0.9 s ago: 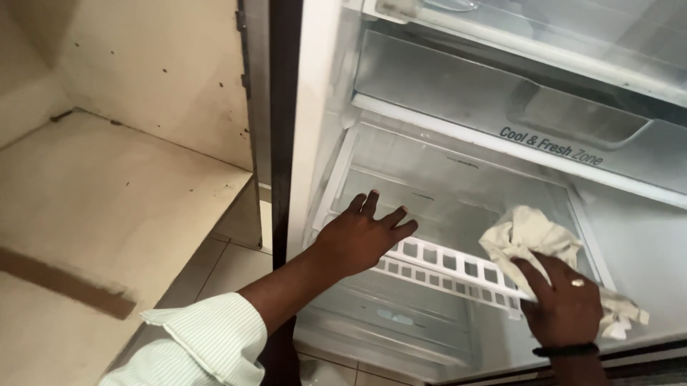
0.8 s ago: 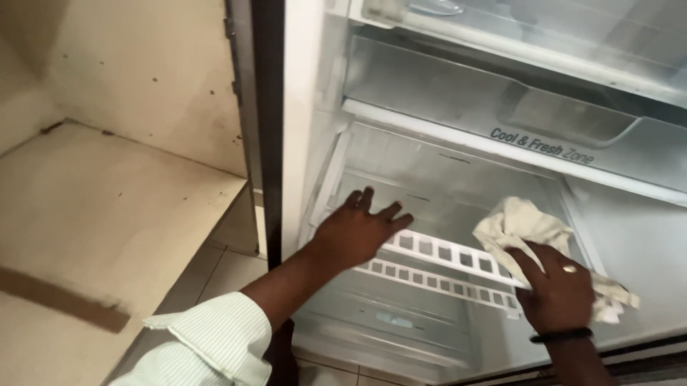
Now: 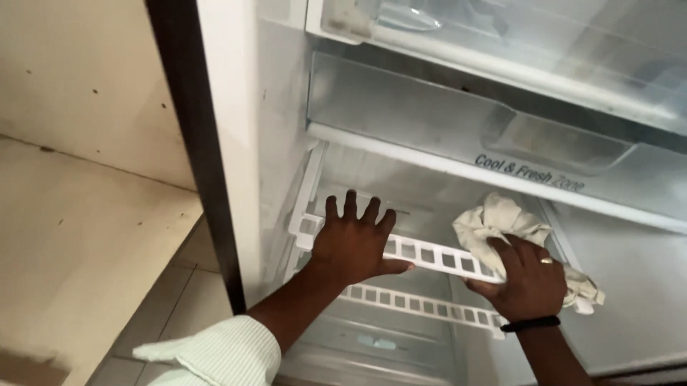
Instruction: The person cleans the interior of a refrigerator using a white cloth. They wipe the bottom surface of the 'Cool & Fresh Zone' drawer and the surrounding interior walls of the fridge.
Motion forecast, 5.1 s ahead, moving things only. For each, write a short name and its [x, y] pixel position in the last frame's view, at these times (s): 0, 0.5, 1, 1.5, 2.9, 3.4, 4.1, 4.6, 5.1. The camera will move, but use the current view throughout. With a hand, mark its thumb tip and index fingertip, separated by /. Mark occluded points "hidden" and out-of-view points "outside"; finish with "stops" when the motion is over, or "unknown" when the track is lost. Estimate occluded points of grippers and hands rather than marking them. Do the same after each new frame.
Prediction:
white cloth: [501, 225] [497, 205] [502, 212] [503, 261] [488, 248] [489, 246] [488, 252] [487, 249] [467, 244]
glass fridge shelf with white slotted frame: [432, 217] [432, 193] [434, 200] [433, 201] [438, 198] [438, 195] [448, 208] [447, 204] [431, 205]
left hand: [407, 268]/[385, 210] [410, 240]/[388, 187] [408, 247]/[384, 194] [402, 249]/[395, 211] [384, 211]/[389, 209] [385, 212]/[390, 217] [390, 220]/[391, 213] [388, 215]/[391, 212] [382, 220]/[386, 208]
right hand: [469, 282]/[496, 240] [468, 255]/[494, 220] [474, 261]/[494, 228] [475, 312]/[473, 283] [472, 263]/[498, 231] [495, 256]/[505, 236] [483, 262]/[496, 240] [482, 253]/[495, 238] [469, 262]/[480, 235]

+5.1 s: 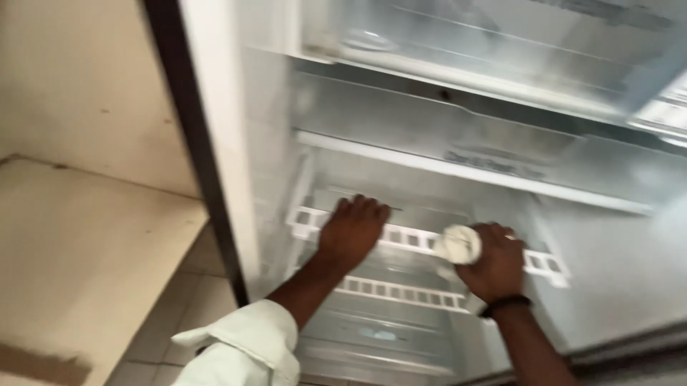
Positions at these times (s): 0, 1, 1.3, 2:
white cloth: [458, 244] [458, 246] [465, 251] [527, 336]
left hand: [377, 225]/[380, 214] [370, 224]/[376, 215] [367, 231]/[374, 216] [334, 230]/[335, 244]
right hand: [461, 261]/[469, 235] [460, 260]/[468, 237] [463, 259]/[473, 235] [561, 291]/[539, 285]

